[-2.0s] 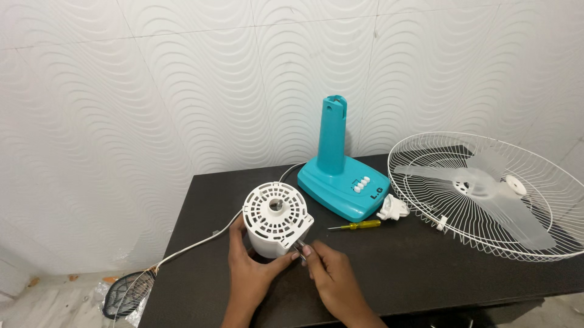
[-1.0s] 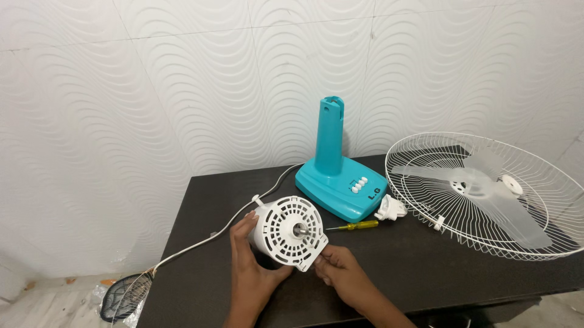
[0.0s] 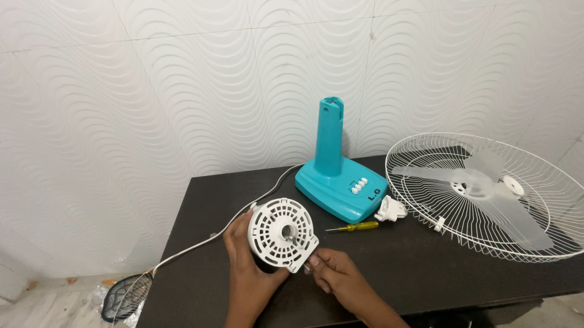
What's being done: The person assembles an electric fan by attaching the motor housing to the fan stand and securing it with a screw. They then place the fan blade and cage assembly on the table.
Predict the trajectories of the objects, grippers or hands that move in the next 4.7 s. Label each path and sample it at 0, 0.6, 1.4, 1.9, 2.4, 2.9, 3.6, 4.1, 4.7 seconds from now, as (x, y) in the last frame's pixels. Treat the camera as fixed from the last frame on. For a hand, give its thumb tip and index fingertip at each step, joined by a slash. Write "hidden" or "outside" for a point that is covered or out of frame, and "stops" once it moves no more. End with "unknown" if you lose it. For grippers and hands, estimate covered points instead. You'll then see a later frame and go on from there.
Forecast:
white fan motor housing: (280, 235) (283, 239) (281, 237) (272, 236) (271, 236) (269, 237) (266, 236) stops
white plastic neck bracket: (391, 210) (391, 210) (391, 210) (391, 210) (391, 210) (391, 210) (386, 209) (389, 213) (353, 253)
left hand: (297, 263)/(253, 212) (302, 263)/(256, 219) (291, 262)/(288, 224) (286, 259)/(278, 219) (287, 259)/(273, 217) (289, 262)/(269, 216) (288, 260)/(265, 216) (289, 262)/(265, 216) (289, 259)/(258, 214)
right hand: (310, 255)/(306, 271) (310, 267)/(305, 257) (322, 240)/(325, 226) (302, 257)/(313, 271) (307, 257)/(314, 278) (306, 258)/(311, 264) (375, 223)/(379, 218) (388, 228)/(386, 215) (346, 269)/(344, 234)

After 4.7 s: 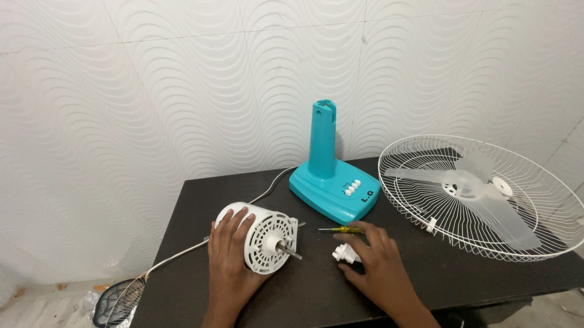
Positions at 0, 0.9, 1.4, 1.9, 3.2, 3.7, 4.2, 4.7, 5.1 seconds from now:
white fan motor housing: (258, 238) (263, 243) (264, 243) (257, 239) (241, 231) (250, 235) (237, 228) (240, 231) (242, 233)
white plastic neck bracket: (347, 254) (335, 243) (333, 233) (317, 226) (316, 220) (303, 227) (285, 226) (293, 219) (291, 230)
left hand: (283, 261)/(251, 216) (284, 265)/(242, 213) (285, 268)/(243, 213) (279, 260)/(231, 209) (270, 252)/(219, 209) (277, 259)/(226, 209) (264, 249)/(216, 209) (267, 254)/(218, 207) (266, 258)/(220, 209)
right hand: (341, 270)/(338, 236) (338, 254)/(338, 222) (341, 245)/(336, 222) (331, 233)/(323, 216) (321, 222)/(321, 202) (314, 235)/(314, 218) (302, 233)/(294, 221) (302, 229)/(303, 202) (305, 231)/(299, 223)

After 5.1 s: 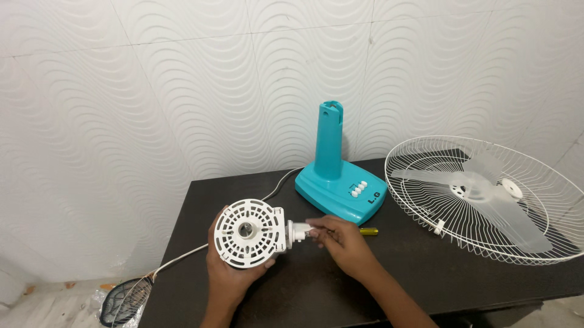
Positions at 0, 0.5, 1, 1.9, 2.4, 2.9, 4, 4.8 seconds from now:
white fan motor housing: (249, 234) (246, 231) (246, 237) (246, 236) (230, 232) (236, 234) (186, 240) (185, 238)
white plastic neck bracket: (298, 232) (299, 241) (294, 241) (294, 237) (265, 218) (276, 223) (228, 218) (235, 220)
teal fan stand: (334, 178) (334, 178) (334, 178) (334, 178) (334, 178) (329, 182) (328, 180) (328, 188)
left hand: (273, 260)/(228, 209) (274, 254)/(227, 210) (253, 249)/(231, 220) (265, 250)/(238, 219) (237, 236)/(214, 222) (247, 239)/(222, 220) (206, 245)/(160, 232) (214, 244)/(160, 229)
right hand: (312, 233)/(305, 224) (314, 230)/(305, 247) (303, 252)/(298, 245) (304, 254)/(299, 234) (339, 179)/(355, 163) (316, 167)/(334, 140) (306, 193)/(287, 165) (308, 212)/(286, 189)

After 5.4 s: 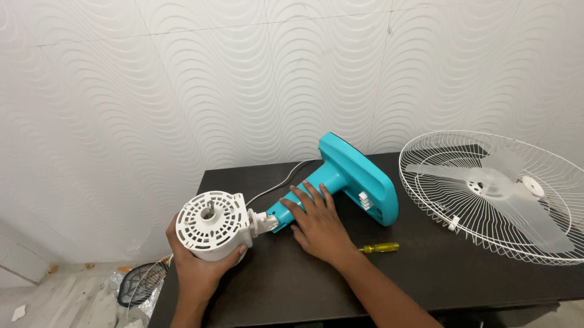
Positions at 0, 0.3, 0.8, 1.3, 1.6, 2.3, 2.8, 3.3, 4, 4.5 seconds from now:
white fan motor housing: (214, 228) (218, 228) (230, 218) (236, 235) (223, 227) (227, 232) (235, 240) (232, 240) (225, 239) (224, 239)
white plastic neck bracket: (262, 222) (271, 226) (277, 221) (280, 231) (282, 231) (274, 224) (273, 226) (269, 224) (268, 219) (266, 219)
left hand: (243, 246)/(186, 212) (249, 253)/(190, 211) (251, 251)/(204, 200) (247, 248)/(213, 213) (243, 244)/(199, 206) (247, 252)/(206, 208) (229, 266)/(218, 212) (269, 241)/(260, 198) (268, 242)/(257, 229) (266, 242)/(254, 218)
right hand: (294, 228)/(281, 199) (295, 224)/(281, 200) (299, 220)/(287, 199) (299, 219)/(288, 198) (300, 226)/(288, 196) (283, 228)/(281, 219) (283, 230)/(284, 222) (281, 229)/(280, 218) (307, 195)/(332, 199) (303, 188)/(303, 190)

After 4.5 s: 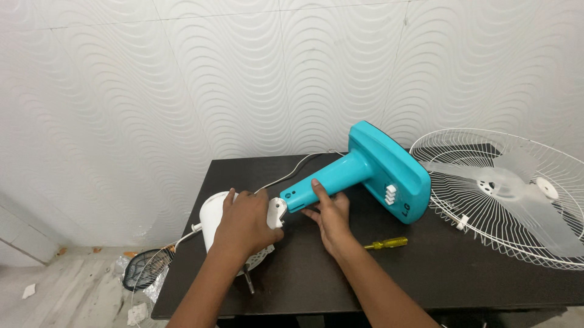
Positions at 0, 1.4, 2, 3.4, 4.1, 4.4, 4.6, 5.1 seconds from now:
left hand: (276, 235)/(264, 211) (276, 235)/(269, 194) (278, 237)/(273, 192) (278, 234)/(271, 195) (278, 230)/(274, 194) (279, 232)/(277, 200) (278, 230)/(277, 205) (277, 231)/(277, 207)
right hand: (315, 182)/(314, 185) (312, 184)/(310, 187) (305, 189)/(303, 188) (304, 191)/(299, 193) (307, 188)/(299, 191) stops

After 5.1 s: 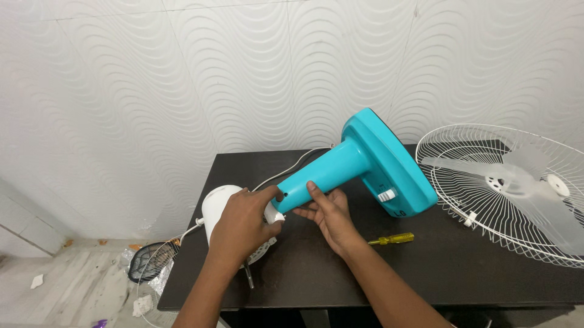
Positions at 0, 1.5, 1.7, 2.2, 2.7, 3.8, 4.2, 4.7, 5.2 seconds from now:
white fan motor housing: (235, 225) (233, 211) (234, 207) (230, 210) (227, 217) stops
white plastic neck bracket: (274, 214) (273, 214) (274, 215) (273, 221) (269, 225) (270, 216) stops
metal screw: hidden hidden hidden hidden (493, 175) (281, 197) (279, 198) (276, 200) (274, 201)
left hand: (279, 227)/(278, 203) (280, 223)/(280, 195) (280, 223)/(281, 194) (278, 231)/(278, 199) (279, 231)/(277, 204) (276, 229)/(270, 194) (277, 228)/(266, 186) stops
right hand: (310, 182)/(304, 185) (467, 223)/(468, 218) (471, 232)/(474, 229) (473, 227)/(479, 229) (500, 181)/(503, 176) (290, 201)/(288, 196) (283, 206)/(273, 200) (279, 217)/(278, 203) (306, 184)/(300, 191)

